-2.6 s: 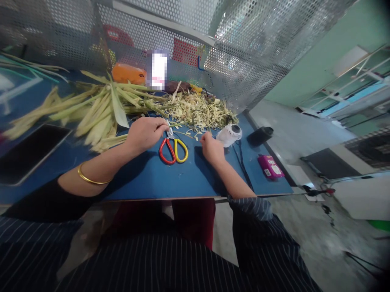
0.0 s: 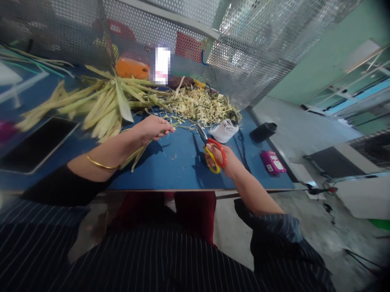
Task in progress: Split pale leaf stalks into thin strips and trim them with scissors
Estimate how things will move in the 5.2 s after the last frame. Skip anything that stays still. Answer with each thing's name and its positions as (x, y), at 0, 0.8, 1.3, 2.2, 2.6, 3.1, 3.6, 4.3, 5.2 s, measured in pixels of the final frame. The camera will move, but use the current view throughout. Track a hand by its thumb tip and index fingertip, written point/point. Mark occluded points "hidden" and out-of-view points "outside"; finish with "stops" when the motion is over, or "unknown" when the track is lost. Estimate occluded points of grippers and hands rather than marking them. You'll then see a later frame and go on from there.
red and yellow scissors: (210, 148) (196, 146) stops
bunch of pale leaf strips: (144, 147) (143, 140) (147, 140) (131, 121) (141, 120) (138, 119) (139, 122) stops
left hand: (173, 129)/(173, 133) (174, 121)/(174, 127) (174, 117)/(175, 122) (165, 114)/(163, 118) (173, 127)/(173, 130) (167, 127)/(167, 130) (172, 116)/(172, 119) (172, 122)/(171, 124) (171, 127)/(168, 130)
right hand: (206, 144)/(206, 152) (171, 125)/(166, 116) (185, 118)/(185, 123) (184, 122)/(183, 127) (185, 121)/(186, 126) (182, 124)/(180, 128) (177, 128)/(177, 133) (176, 132)/(175, 139) (182, 129)/(177, 131)

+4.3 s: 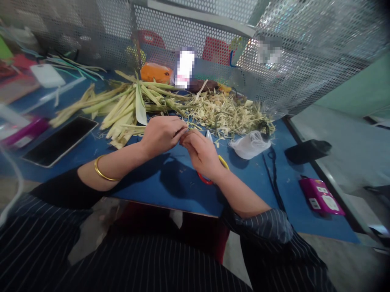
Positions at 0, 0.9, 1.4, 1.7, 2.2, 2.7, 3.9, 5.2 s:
bunch of pale leaf strips: (149, 130) (151, 126) (152, 128) (153, 127) (151, 128) (157, 129) (158, 131) (165, 154)
left hand: (185, 130)/(185, 132) (183, 135)/(180, 138) (185, 126)/(186, 130) (184, 140)/(183, 143) (184, 128)/(185, 130) (190, 135)/(192, 138) (190, 141)/(191, 144) (194, 137)/(193, 140)
right hand: (187, 143)/(185, 151) (195, 138)/(190, 141) (188, 138)/(186, 145) (198, 136)/(194, 140) (187, 138)/(186, 145) (194, 132)/(194, 138) (195, 135)/(196, 141) (182, 143)/(182, 142)

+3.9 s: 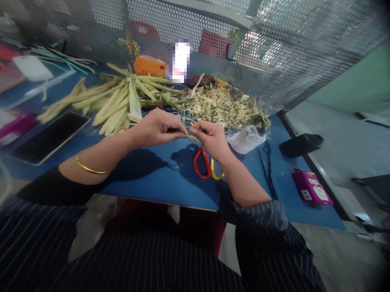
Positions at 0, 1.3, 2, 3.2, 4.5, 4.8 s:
bunch of pale leaf strips: (152, 126) (160, 150) (166, 146) (154, 168) (145, 168) (145, 168)
left hand: (185, 136)/(187, 139) (189, 132)/(189, 135) (186, 134)/(184, 129) (170, 143)/(174, 135) (174, 141)/(173, 144) (175, 140)/(174, 142)
right hand: (191, 130)/(191, 136) (178, 138)/(177, 137) (187, 129)/(189, 134) (174, 146)/(178, 151) (180, 143)/(178, 148) (182, 146)/(177, 152)

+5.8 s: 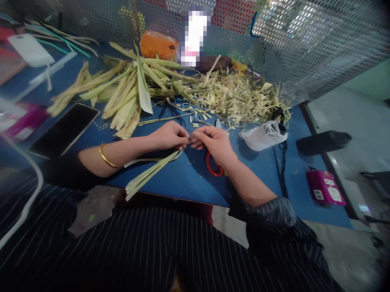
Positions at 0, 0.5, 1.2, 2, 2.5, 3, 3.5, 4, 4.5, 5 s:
bunch of pale leaf strips: (157, 167) (157, 167) (157, 166) (158, 165) (160, 163) (161, 160) (159, 156) (158, 159) (158, 161) (155, 163)
left hand: (188, 143)/(187, 148) (191, 144)/(188, 149) (192, 138)/(191, 137) (188, 136)/(191, 135) (192, 134)/(192, 136) (191, 133)/(190, 135) (179, 127)/(179, 130) (189, 125)/(185, 127) (187, 130)/(186, 134) (191, 135)/(188, 138)
right hand: (194, 133)/(193, 136) (196, 130)/(192, 128) (191, 143)/(193, 145) (192, 138)/(190, 135) (190, 138)/(188, 138) (193, 133)/(194, 136) (199, 135)/(200, 140) (192, 136)/(194, 141) (192, 138)/(194, 144) (194, 132)/(196, 138)

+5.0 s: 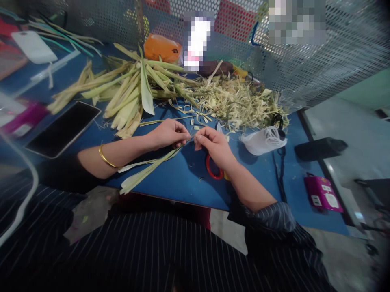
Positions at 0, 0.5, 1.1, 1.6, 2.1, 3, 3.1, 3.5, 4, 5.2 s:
bunch of pale leaf strips: (155, 165) (153, 168) (154, 165) (155, 165) (156, 163) (156, 163) (156, 163) (157, 163) (159, 162) (163, 157)
left hand: (192, 138)/(189, 141) (188, 146)/(188, 151) (193, 137)/(190, 140) (193, 137)/(191, 139) (192, 138)/(191, 136) (189, 137)/(192, 136) (190, 136)/(190, 137) (193, 136)/(192, 136) (195, 136)/(191, 137) (188, 127)/(183, 132)
right hand: (196, 135)/(197, 140) (195, 134)/(195, 137) (195, 135)/(197, 138) (189, 143)/(193, 146) (192, 143)/(193, 148) (194, 141)/(191, 133) (194, 140)/(191, 134) (192, 140)/(190, 137) (194, 136)/(194, 139) (199, 132)/(199, 138)

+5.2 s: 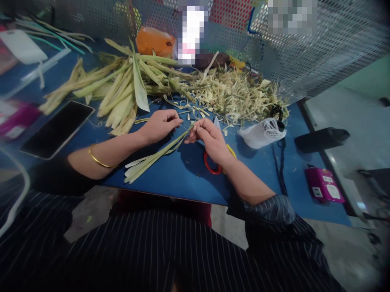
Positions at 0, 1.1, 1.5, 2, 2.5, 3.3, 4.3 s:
red and yellow scissors: (218, 150) (218, 150) (218, 150) (222, 156) (220, 146) (197, 167) (206, 148)
bunch of pale leaf strips: (158, 154) (165, 163) (159, 152) (150, 140) (146, 138) (149, 140) (149, 140)
left hand: (183, 122)/(179, 128) (196, 134)/(194, 132) (195, 124)/(190, 125) (188, 110)/(180, 114) (180, 105)/(177, 107) (176, 104)/(176, 109) (180, 105)/(178, 108)
right hand: (195, 126)/(195, 133) (196, 124)/(193, 127) (200, 123)/(197, 124) (206, 142)/(210, 135) (222, 154)/(228, 137) (230, 137)/(174, 152) (200, 136)/(193, 139)

